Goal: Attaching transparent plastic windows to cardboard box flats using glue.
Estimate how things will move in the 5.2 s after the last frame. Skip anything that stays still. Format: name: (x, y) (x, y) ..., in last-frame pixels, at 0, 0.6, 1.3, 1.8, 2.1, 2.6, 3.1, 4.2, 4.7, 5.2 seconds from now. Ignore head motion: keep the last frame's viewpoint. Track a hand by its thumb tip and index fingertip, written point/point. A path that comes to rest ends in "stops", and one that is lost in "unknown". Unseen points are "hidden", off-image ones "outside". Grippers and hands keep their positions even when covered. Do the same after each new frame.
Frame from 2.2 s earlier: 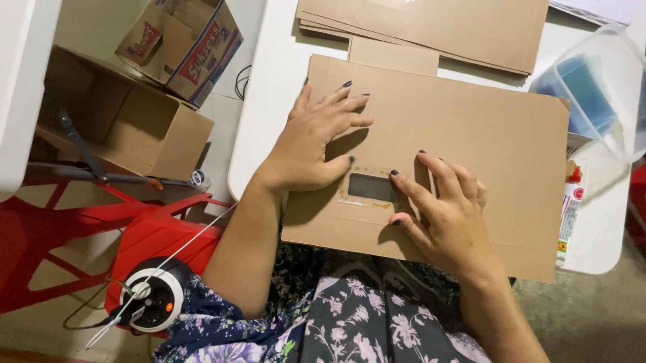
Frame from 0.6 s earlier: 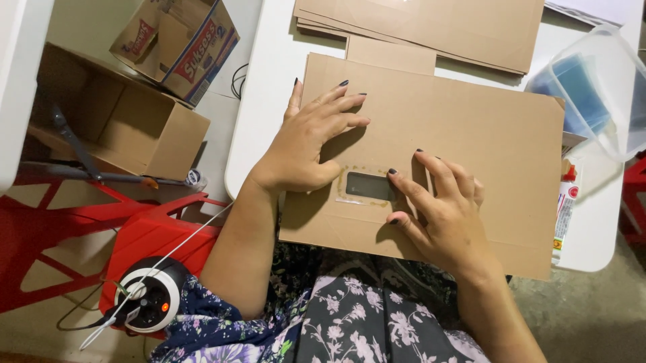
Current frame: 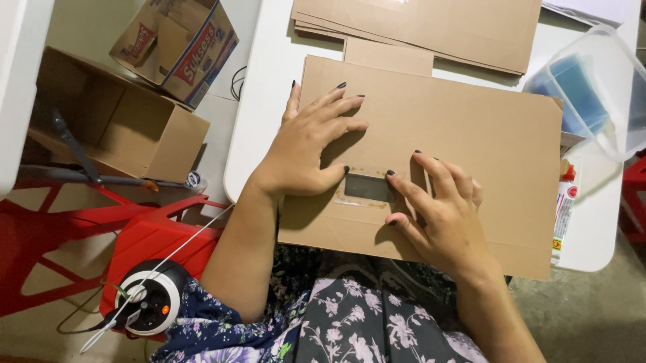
left hand: (345, 165)/(367, 132) (347, 161)/(364, 139) (349, 160)/(361, 145) (347, 160)/(361, 146) (347, 161)/(362, 144) (346, 161)/(363, 144) (348, 157)/(361, 142) (377, 252)/(362, 209) (372, 246)/(362, 209) (344, 224)/(324, 225)
right hand: (389, 218)/(393, 179) (389, 218)/(392, 179) (340, 257)/(342, 205) (404, 250)/(401, 213) (361, 249)/(362, 206) (411, 245)/(406, 212) (405, 271)/(412, 199) (386, 256)/(387, 210) (380, 252)/(376, 208) (396, 253)/(391, 212)

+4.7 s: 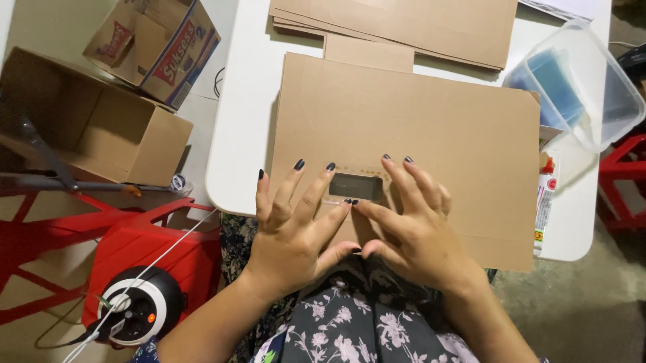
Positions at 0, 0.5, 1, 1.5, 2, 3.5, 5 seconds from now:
left hand: (357, 245)/(346, 208) (327, 224)/(307, 226) (355, 235)/(338, 208) (372, 247)/(361, 213) (384, 245)/(365, 211) (376, 244)/(359, 207) (359, 227)/(340, 173)
right hand: (364, 251)/(360, 207) (380, 251)/(375, 211) (360, 254)/(358, 208) (382, 223)/(387, 177) (381, 224)/(386, 177) (377, 212)/(381, 172) (370, 214)/(369, 179)

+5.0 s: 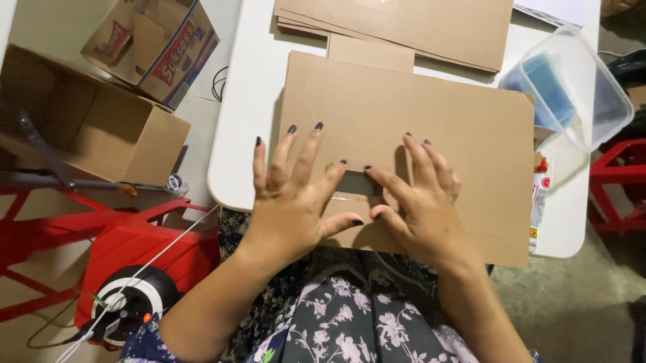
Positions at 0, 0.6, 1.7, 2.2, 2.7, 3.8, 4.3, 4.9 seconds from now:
left hand: (361, 222)/(342, 169) (367, 258)/(352, 204) (353, 253)/(338, 199) (353, 247)/(337, 197) (351, 242)/(330, 200) (351, 240)/(325, 195) (352, 238)/(327, 200) (349, 237)/(333, 199)
right hand: (372, 209)/(370, 176) (387, 244)/(382, 207) (376, 251)/(373, 206) (348, 248)/(351, 201) (342, 251)/(346, 200) (338, 240)/(343, 199) (341, 235)/(344, 200) (363, 248)/(367, 203)

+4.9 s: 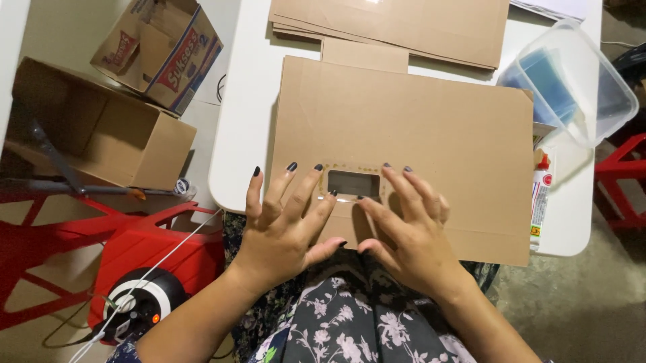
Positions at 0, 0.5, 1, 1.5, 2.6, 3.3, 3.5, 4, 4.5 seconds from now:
brown cardboard box flat with plastic window: (403, 161) (403, 161) (403, 161) (403, 161) (404, 161) (407, 169) (411, 159) (422, 122) (425, 6)
left hand: (345, 237)/(328, 200) (357, 244)/(341, 203) (363, 252)/(345, 202) (329, 216)/(287, 152) (315, 215)/(290, 154) (279, 204)/(254, 151) (273, 187)/(267, 166) (253, 169)/(255, 136) (311, 202)/(305, 168)
right hand: (358, 248)/(362, 203) (374, 243)/(376, 203) (376, 240)/(381, 204) (473, 201)/(499, 169) (515, 210)/(542, 191) (519, 209)/(555, 195) (531, 213)/(567, 180) (542, 187)/(560, 150) (540, 17)/outside

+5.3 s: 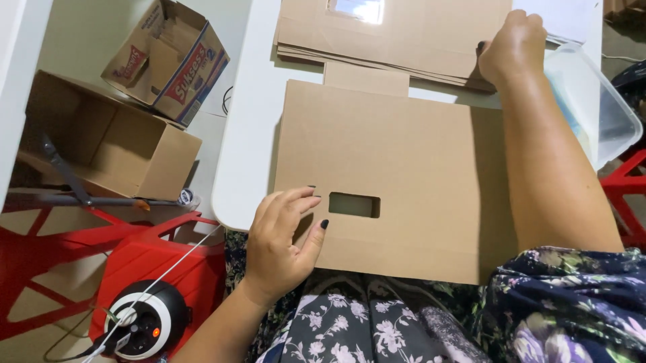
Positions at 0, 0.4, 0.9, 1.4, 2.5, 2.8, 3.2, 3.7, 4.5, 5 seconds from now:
brown cardboard box flat with plastic window: (392, 35) (389, 54) stops
glue tube with red nozzle: (544, 211) (544, 211) (544, 211) (546, 219) (539, 280) (530, 278) (491, 258) (490, 251) (421, 202) (340, 203)
left hand: (318, 222)/(317, 201) (305, 218)/(291, 175) (309, 218)/(298, 171) (310, 219)/(298, 172) (327, 229)/(310, 168) (329, 229)/(315, 170) (351, 281)/(359, 215) (348, 281)/(357, 216) (338, 244)/(307, 179) (340, 243)/(309, 180)
right hand: (493, 43)/(509, 32) (475, 87)/(490, 60) (560, 232)/(572, 222) (545, 227)/(549, 213) (567, 262)/(519, 268) (564, 237)/(507, 256) (501, 253)/(499, 222) (493, 251)/(495, 223) (430, 183)/(421, 172) (329, 203)/(332, 202)

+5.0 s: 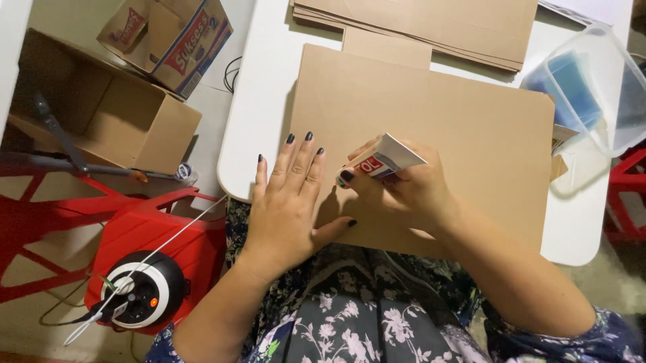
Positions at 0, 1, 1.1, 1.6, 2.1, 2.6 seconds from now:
glue tube with red nozzle: (376, 161) (374, 160) (375, 158) (380, 149) (388, 143) (398, 145)
right hand: (348, 172)/(350, 171) (345, 173)/(350, 167) (347, 169)/(351, 161) (352, 159)/(356, 150) (360, 153)/(368, 148) (371, 152)/(378, 148)

